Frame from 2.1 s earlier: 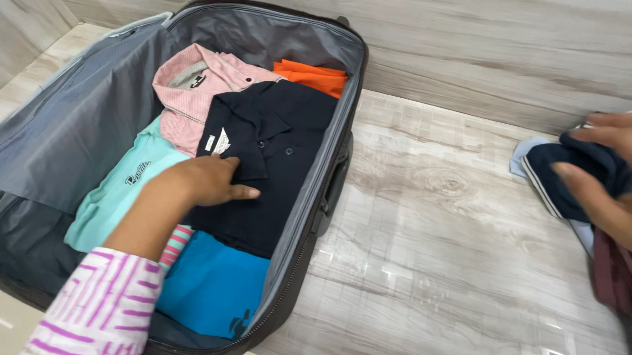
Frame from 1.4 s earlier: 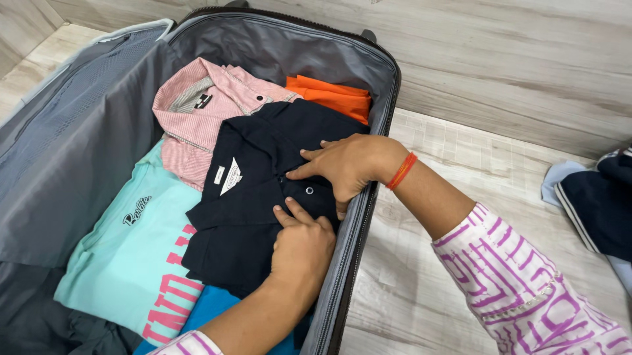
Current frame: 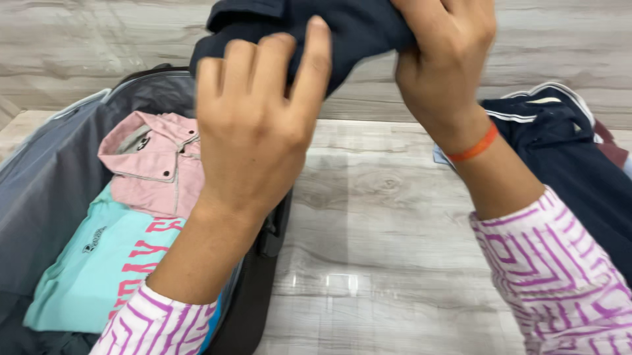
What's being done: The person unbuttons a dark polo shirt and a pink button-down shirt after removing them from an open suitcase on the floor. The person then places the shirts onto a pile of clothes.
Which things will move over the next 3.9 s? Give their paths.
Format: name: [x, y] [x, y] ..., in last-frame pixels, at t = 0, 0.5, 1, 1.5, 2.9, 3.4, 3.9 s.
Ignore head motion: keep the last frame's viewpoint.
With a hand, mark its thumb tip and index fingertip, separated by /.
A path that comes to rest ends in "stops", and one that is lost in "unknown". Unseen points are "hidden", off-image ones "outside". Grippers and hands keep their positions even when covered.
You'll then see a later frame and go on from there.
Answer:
dark navy button-up shirt: [316, 35] [410, 233] [406, 234] [409, 232] [404, 231] stops
left hand: [294, 88]/[306, 42] [364, 260]/[359, 266] [400, 222]/[402, 211] [400, 220]/[399, 215] [399, 220]/[393, 215] [399, 219]/[392, 218] [413, 242]/[411, 237]
right hand: [417, 23]/outside [444, 248]/[443, 237] [405, 214]/[402, 207] [411, 223]/[406, 213] [405, 218]/[399, 210] [415, 207]/[411, 207] [414, 206]/[410, 206]

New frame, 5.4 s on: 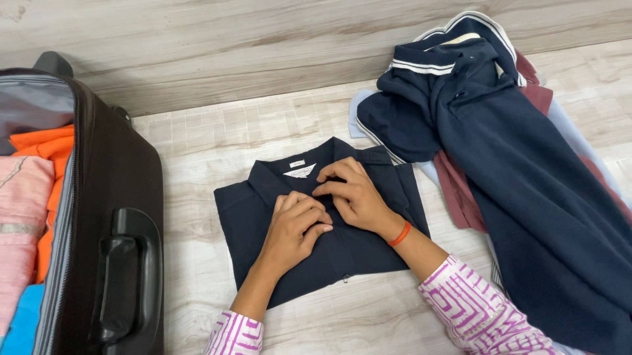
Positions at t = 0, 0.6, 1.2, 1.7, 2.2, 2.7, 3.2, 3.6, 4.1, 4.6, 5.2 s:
left hand: [333, 226]/[327, 223] [331, 224]/[323, 220] [327, 223]/[328, 218] [325, 216]/[325, 218] [326, 227]/[319, 225] [327, 228]/[323, 220] [326, 227]/[324, 222] [324, 224]/[320, 222] [328, 228]/[321, 224] [320, 216]/[318, 215] [321, 221]/[318, 216]
right hand: [335, 192]/[319, 193] [337, 220]/[326, 216] [331, 230]/[334, 222] [334, 231]/[329, 224] [333, 229]/[336, 221] [334, 228]/[336, 219] [336, 227]/[338, 220] [332, 229]/[331, 223] [332, 228]/[338, 223] [333, 229]/[336, 222] [334, 227]/[333, 221]

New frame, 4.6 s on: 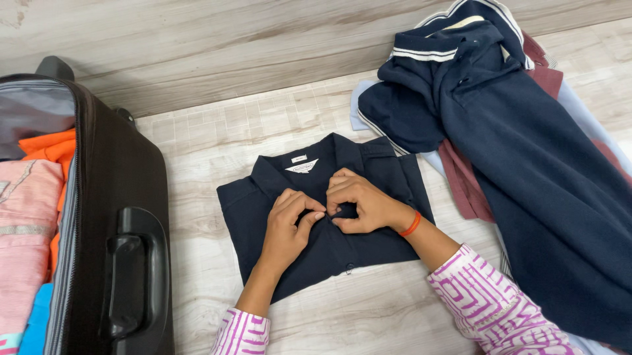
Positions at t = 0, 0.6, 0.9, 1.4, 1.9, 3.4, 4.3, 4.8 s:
dark navy button-up shirt: [325, 216] [325, 215] [325, 216] [325, 216] [326, 217] [329, 236] [316, 216] [308, 203]
left hand: [324, 211]/[322, 210] [325, 216]/[321, 211] [324, 217]/[321, 212] [325, 219]/[325, 215] [328, 228]/[327, 219] [183, 269]/[191, 237] [298, 165]/[298, 148] [305, 193]/[314, 176]
right hand: [337, 223]/[340, 217] [338, 221]/[337, 216] [337, 220]/[338, 216] [337, 222]/[343, 216] [335, 210]/[349, 207] [487, 194]/[456, 169] [320, 152]/[314, 144] [320, 183]/[311, 171]

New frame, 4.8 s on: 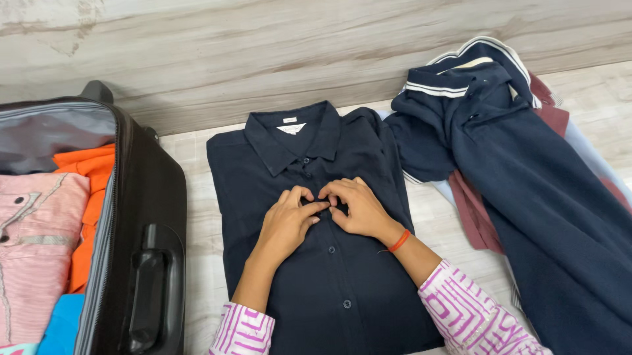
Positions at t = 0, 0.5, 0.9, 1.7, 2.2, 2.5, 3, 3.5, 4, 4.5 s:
left hand: [318, 221]/[328, 205] [318, 215]/[320, 209] [315, 209]/[314, 209] [315, 215]/[313, 210] [317, 209]/[316, 207] [318, 221]/[318, 216] [333, 256]/[338, 245] [322, 248]/[322, 242] [320, 256]/[316, 253] [323, 245]/[316, 243]
right hand: [333, 212]/[325, 200] [328, 220]/[324, 212] [324, 217]/[319, 212] [324, 216]/[328, 213] [327, 217]/[328, 214] [329, 213]/[333, 209] [334, 207]/[334, 201] [334, 250]/[324, 244] [329, 246]/[333, 246] [331, 248]/[332, 243]

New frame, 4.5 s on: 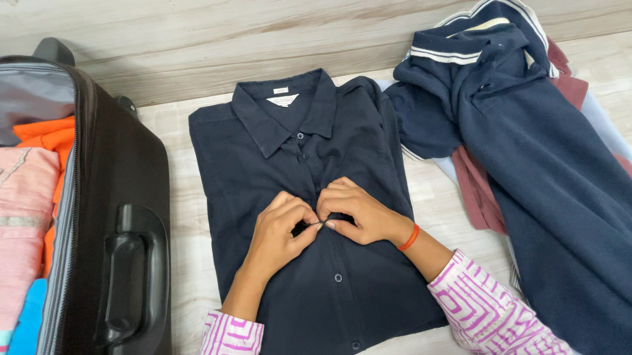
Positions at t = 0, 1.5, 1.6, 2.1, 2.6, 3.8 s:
left hand: [318, 225]/[311, 222] [327, 277]/[329, 274] [328, 277]/[329, 275] [325, 273]/[328, 272] [333, 275]/[327, 266] [322, 267]/[322, 265]
right hand: [327, 227]/[328, 222] [343, 277]/[335, 269] [343, 279]/[335, 274] [337, 273]/[343, 272] [334, 271]/[347, 268] [358, 257]/[368, 259]

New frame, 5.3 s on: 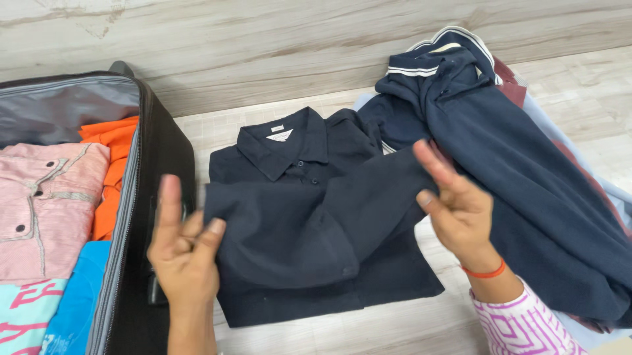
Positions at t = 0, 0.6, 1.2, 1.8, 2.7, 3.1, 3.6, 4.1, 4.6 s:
dark navy button-up shirt: [316, 222] [307, 202] [300, 203] stops
left hand: [220, 225]/[170, 183] [306, 159]/[306, 145] [303, 156]/[301, 151] [304, 156]/[303, 148] [302, 158]/[298, 158] [302, 159]/[299, 158] [300, 162]/[300, 156] [296, 152]/[295, 145] [329, 189]/[316, 188]
right hand: [419, 194]/[431, 163] [327, 132]/[323, 126] [307, 158]/[316, 153] [310, 157]/[309, 154] [309, 156]/[307, 153] [309, 159]/[304, 152] [306, 158]/[305, 152] [308, 155]/[309, 154] [327, 142]/[326, 145]

